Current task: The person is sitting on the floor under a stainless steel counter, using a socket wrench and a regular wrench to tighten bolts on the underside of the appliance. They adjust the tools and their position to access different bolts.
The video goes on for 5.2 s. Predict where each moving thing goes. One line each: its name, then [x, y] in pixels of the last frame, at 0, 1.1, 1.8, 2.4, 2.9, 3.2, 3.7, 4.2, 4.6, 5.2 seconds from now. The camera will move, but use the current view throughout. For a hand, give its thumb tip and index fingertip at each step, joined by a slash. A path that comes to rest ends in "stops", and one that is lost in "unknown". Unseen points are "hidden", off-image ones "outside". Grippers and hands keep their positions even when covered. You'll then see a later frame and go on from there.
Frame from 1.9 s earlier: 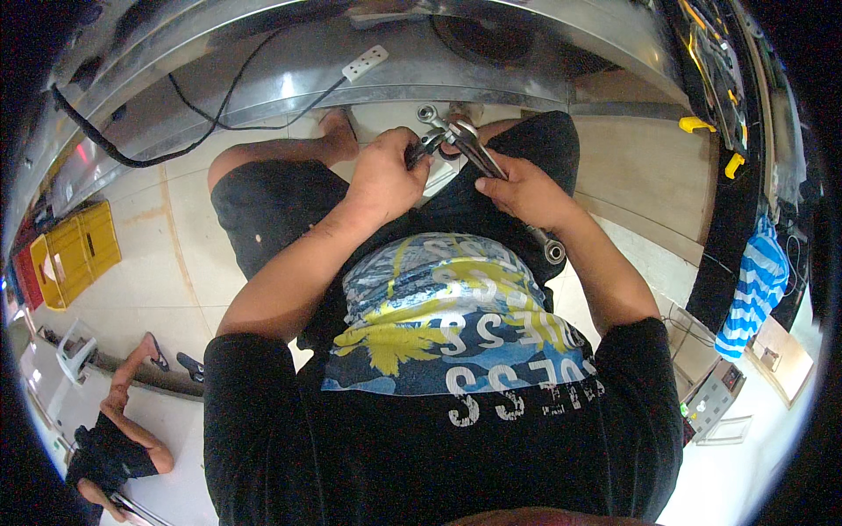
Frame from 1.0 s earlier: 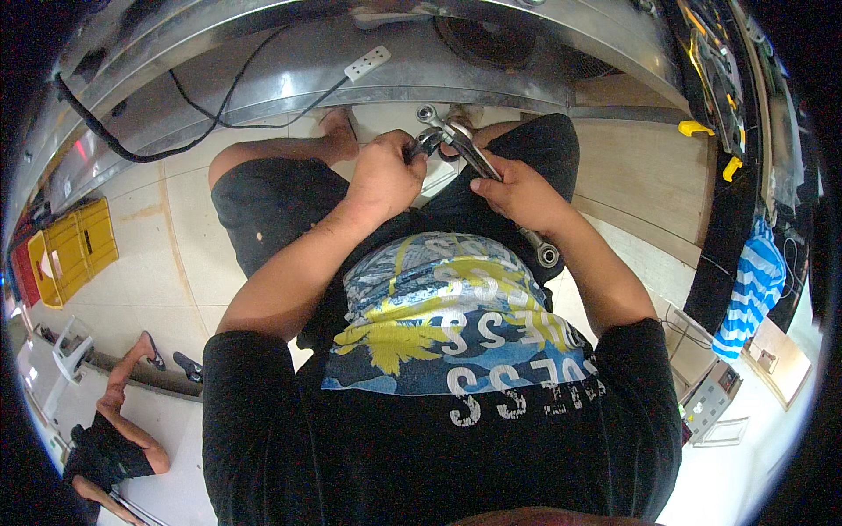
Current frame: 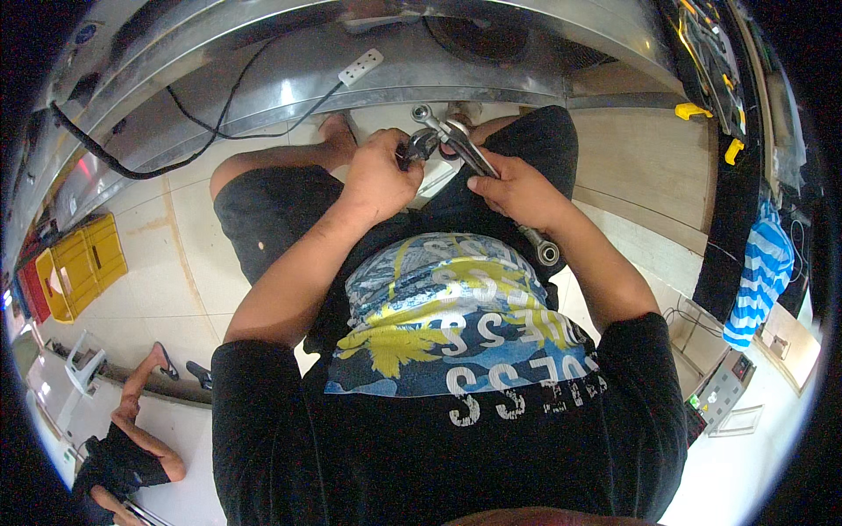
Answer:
metal linkage rod with eye ends: [480, 174] [453, 130] [451, 129] [452, 129] [455, 129] [456, 128] [483, 130] [478, 165] stops
yellow-handled adjustable wrench: [407, 155] [389, 176] [392, 177] [392, 178] [395, 180] [396, 181] [389, 165] [408, 154] stops
silver combination wrench: [489, 168] [460, 119] [459, 120] [460, 121] [463, 123] [465, 124] [494, 132] [491, 160] stops
right hand: [469, 186]/[458, 163] [430, 135]/[431, 110] [425, 136]/[427, 108] [426, 138]/[431, 105] [431, 142]/[437, 105] [433, 143]/[437, 109] [466, 144]/[466, 124] [469, 176]/[469, 174] [475, 170]/[481, 181] [476, 170]/[470, 172]

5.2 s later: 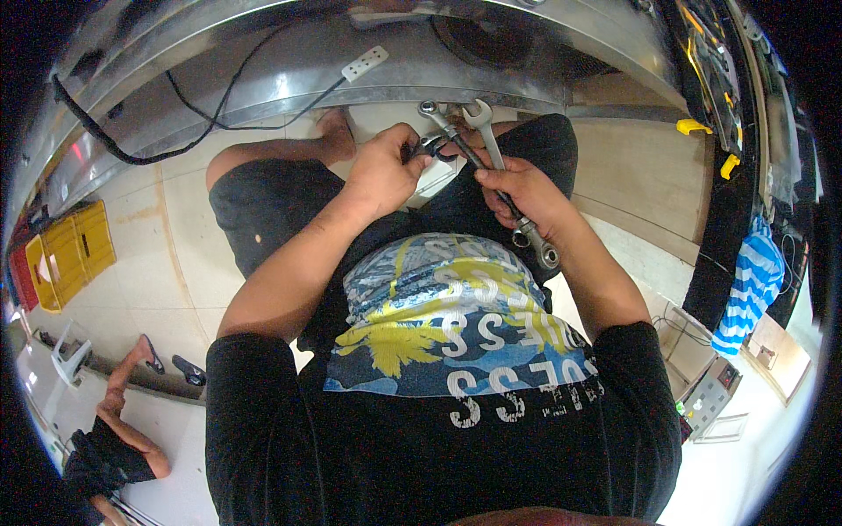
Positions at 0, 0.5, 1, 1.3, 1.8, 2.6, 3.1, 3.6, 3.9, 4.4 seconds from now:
right hand: [479, 173]/[473, 175] [480, 166]/[472, 165] [477, 156]/[475, 164] [478, 172]/[467, 164] [474, 177]/[473, 185] [472, 183]/[478, 192] [469, 186]/[469, 193] [480, 183]/[482, 186] [476, 185]/[479, 190] [467, 188]/[474, 196]

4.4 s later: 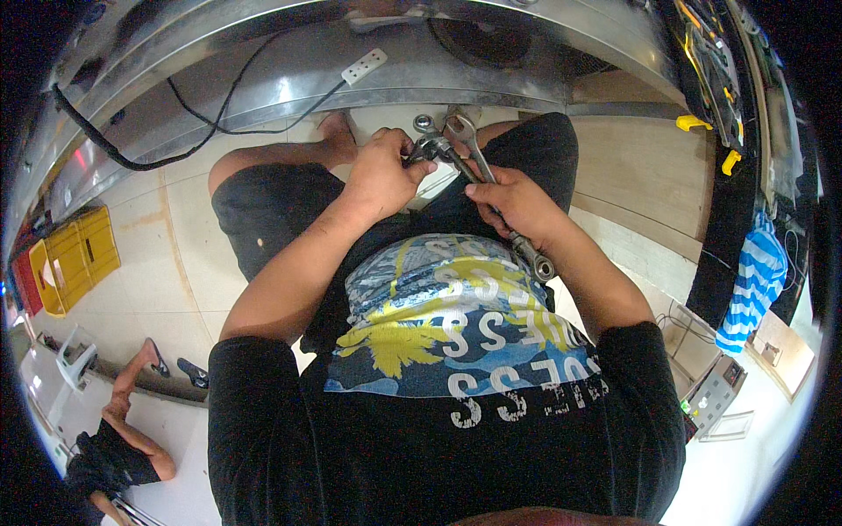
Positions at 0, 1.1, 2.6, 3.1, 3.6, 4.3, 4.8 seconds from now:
yellow-handled adjustable wrench: [413, 156] [412, 158] [409, 151] [419, 151] [423, 149] stops
silver combination wrench: [489, 179] [485, 180] [484, 173] [515, 165] [535, 151] [518, 142] [524, 140]
right hand: [466, 189]/[474, 197] [463, 191]/[460, 196] [464, 180]/[466, 191] [506, 176]/[503, 156] [538, 158]/[524, 142] [514, 149]/[520, 148] [519, 148]/[526, 146]

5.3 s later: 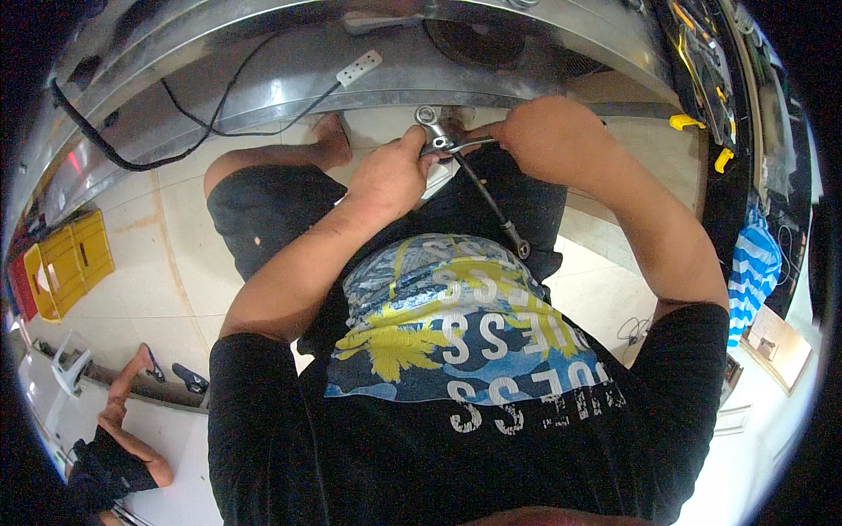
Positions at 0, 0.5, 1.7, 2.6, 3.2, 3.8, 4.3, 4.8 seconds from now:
metal linkage rod with eye ends: [478, 183] [480, 184] [497, 183] [503, 201] [504, 199] [509, 191] stops
yellow-handled adjustable wrench: [425, 151] [426, 156] [446, 147] [448, 173] [446, 169] [457, 163] stops
silver combination wrench: [516, 138] [513, 143] [528, 137] [529, 158] [528, 159] [544, 160] [539, 162] [536, 154]
left hand: [432, 159]/[416, 145] [429, 163]/[418, 154] [443, 158]/[430, 153] [455, 181]/[436, 182] [452, 179]/[434, 177] [462, 173]/[446, 164] [456, 175]/[443, 171] [456, 175]/[441, 172]
right hand: [517, 143]/[515, 141] [513, 146]/[479, 135] [537, 146]/[525, 137] [561, 158]/[541, 150] [557, 164]/[543, 152] [583, 172]/[569, 158] [576, 174]/[558, 159] [573, 163]/[554, 151]

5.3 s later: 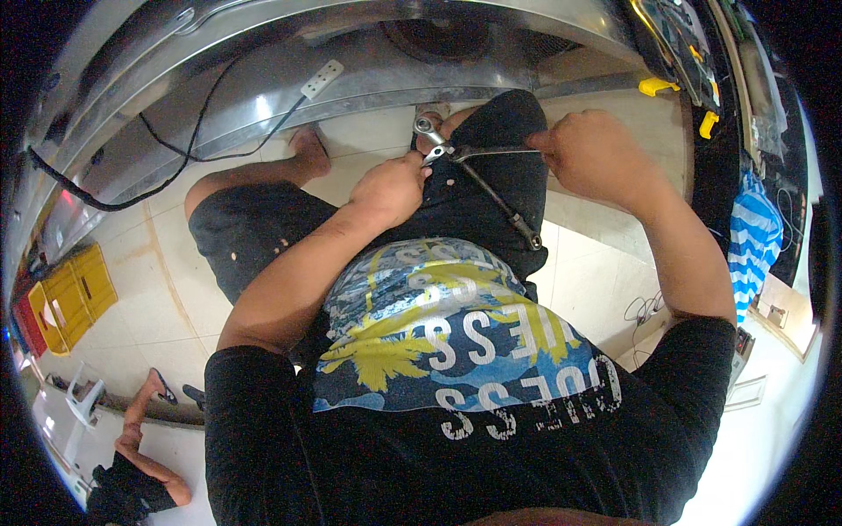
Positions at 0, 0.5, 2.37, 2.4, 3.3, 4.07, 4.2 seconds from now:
metal linkage rod with eye ends: [482, 184] [483, 182] [482, 185] [483, 183] [482, 179] [441, 150] [436, 156]
yellow-handled adjustable wrench: [425, 160] [428, 159] [424, 165] [426, 163] [428, 163] [116, 204] [59, 263]
silver combination wrench: [522, 150] [527, 140] [572, 156] [572, 150] outside stops
left hand: [424, 172]/[413, 169] [424, 170]/[414, 170] [425, 173]/[413, 173] [426, 173]/[414, 171] [430, 170]/[415, 167] [132, 184]/[144, 193] [54, 231]/[60, 228]
right hand: [556, 154]/[542, 147] [563, 139]/[546, 131] [631, 170]/[605, 143] [641, 170]/[618, 138] [517, 172]/[522, 146] [463, 170]/[458, 158] [454, 175]/[448, 163]

